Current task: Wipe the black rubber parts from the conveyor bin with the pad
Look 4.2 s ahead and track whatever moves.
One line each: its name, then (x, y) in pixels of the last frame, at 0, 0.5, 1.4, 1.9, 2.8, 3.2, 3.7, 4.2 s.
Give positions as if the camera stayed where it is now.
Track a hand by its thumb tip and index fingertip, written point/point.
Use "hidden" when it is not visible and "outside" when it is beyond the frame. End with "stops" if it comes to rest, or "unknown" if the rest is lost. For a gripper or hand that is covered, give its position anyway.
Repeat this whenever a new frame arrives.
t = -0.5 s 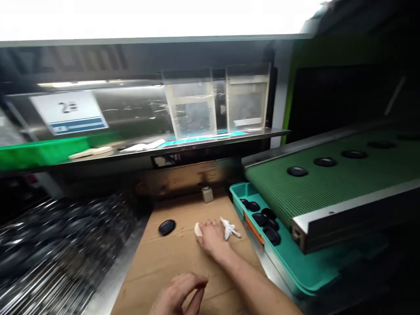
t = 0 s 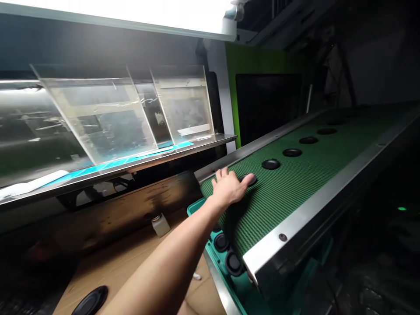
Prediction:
cream half-round pad: hidden hidden outside (158, 279) (140, 281) (142, 283) (156, 272) (157, 276)
round black rubber part: (248, 180) (147, 271) (129, 301) (126, 312) (131, 306) (131, 303) (122, 308) (116, 314)
left hand: (250, 181)/(240, 180) (149, 262)/(153, 249) (111, 308)/(127, 293) (109, 307)/(127, 296) (118, 304)/(135, 288) (119, 304)/(133, 292) (107, 307)/(124, 293) outside/(80, 308)

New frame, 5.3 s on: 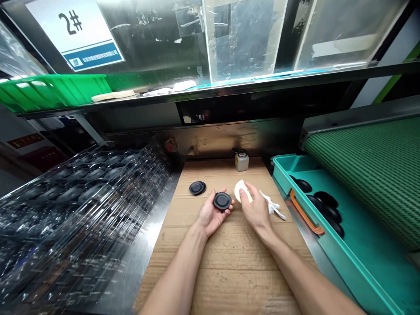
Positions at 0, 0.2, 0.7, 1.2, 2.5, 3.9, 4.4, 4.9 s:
cream half-round pad: (241, 191) (239, 197) (239, 214) (239, 214) (239, 214) (230, 209) (238, 208) (238, 208)
white cloth: (274, 207) (274, 207) (247, 193) hidden (250, 200) (264, 206) stops
round black rubber part: (222, 200) (217, 202) (218, 206) (231, 218) (215, 204) (200, 187) hidden hidden
left hand: (216, 191)/(228, 192) (210, 192)/(224, 195) (208, 190)/(227, 202) (223, 196)/(239, 220) (203, 193)/(223, 199) (206, 177)/(196, 183) unknown
right hand: (243, 192)/(244, 184) (243, 193)/(242, 194) (250, 196)/(248, 197) (235, 209)/(233, 213) (250, 199)/(248, 198) (228, 218)/(229, 207) (280, 286)/(273, 276) outside

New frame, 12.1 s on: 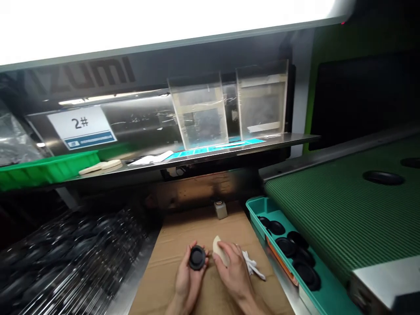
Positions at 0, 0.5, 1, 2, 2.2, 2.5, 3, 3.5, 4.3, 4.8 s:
cream half-round pad: (219, 250) (198, 262) (202, 255) (206, 262) (206, 268) (210, 261) (221, 248) (219, 253) (216, 256) (211, 260)
white cloth: (253, 266) (253, 266) (253, 266) (253, 266) (253, 266) (253, 266) (253, 266) (253, 266) (253, 266) (224, 247)
round black rubber part: (197, 257) (204, 252) (198, 258) (204, 254) (205, 255) (205, 259) (195, 256) (196, 262) (172, 295) (205, 270)
left hand: (194, 246)/(195, 240) (198, 250)/(204, 242) (199, 249)/(206, 243) (201, 249)/(208, 244) (202, 249)/(209, 244) (202, 250)/(210, 246) (188, 247)/(199, 245) (186, 253)/(200, 251) (178, 286)/(175, 287) (203, 248)/(212, 256)
right hand: (217, 255)/(217, 245) (200, 261)/(197, 248) (205, 261)/(201, 249) (209, 258)/(207, 250) (208, 261)/(205, 257) (210, 258)/(208, 256) (221, 247)/(222, 240) (218, 252)/(220, 244) (213, 258)/(213, 250) (226, 246)/(225, 253)

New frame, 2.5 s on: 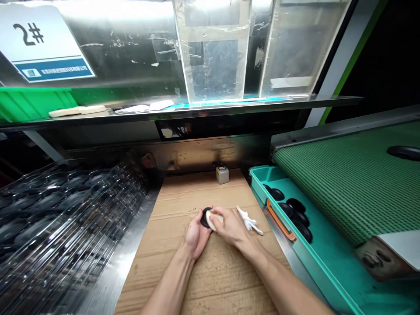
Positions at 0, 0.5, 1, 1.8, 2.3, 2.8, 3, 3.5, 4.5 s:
cream half-round pad: (213, 220) (223, 209) (220, 213) (218, 216) (213, 219) stops
white cloth: (249, 221) (249, 221) (249, 221) (249, 221) (228, 208) (229, 236) (230, 240) (238, 249) (241, 235)
round black rubber part: (207, 217) (197, 214) (197, 219) (176, 246) (208, 227) (213, 232) (215, 233) (217, 239) (202, 224)
left hand: (204, 209)/(212, 206) (190, 207)/(201, 205) (188, 211)/(202, 210) (182, 239)/(179, 239) (206, 208)/(215, 215) (209, 215)/(220, 225) (209, 215)/(220, 227) (215, 221)/(221, 245) (197, 214)/(209, 218)
right hand: (213, 217)/(210, 215) (223, 208)/(224, 202) (220, 212)/(221, 206) (215, 217)/(215, 211) (229, 208)/(227, 213) (221, 222)/(219, 229) (221, 224)/(218, 229) (222, 232)/(225, 238) (230, 217)/(230, 218)

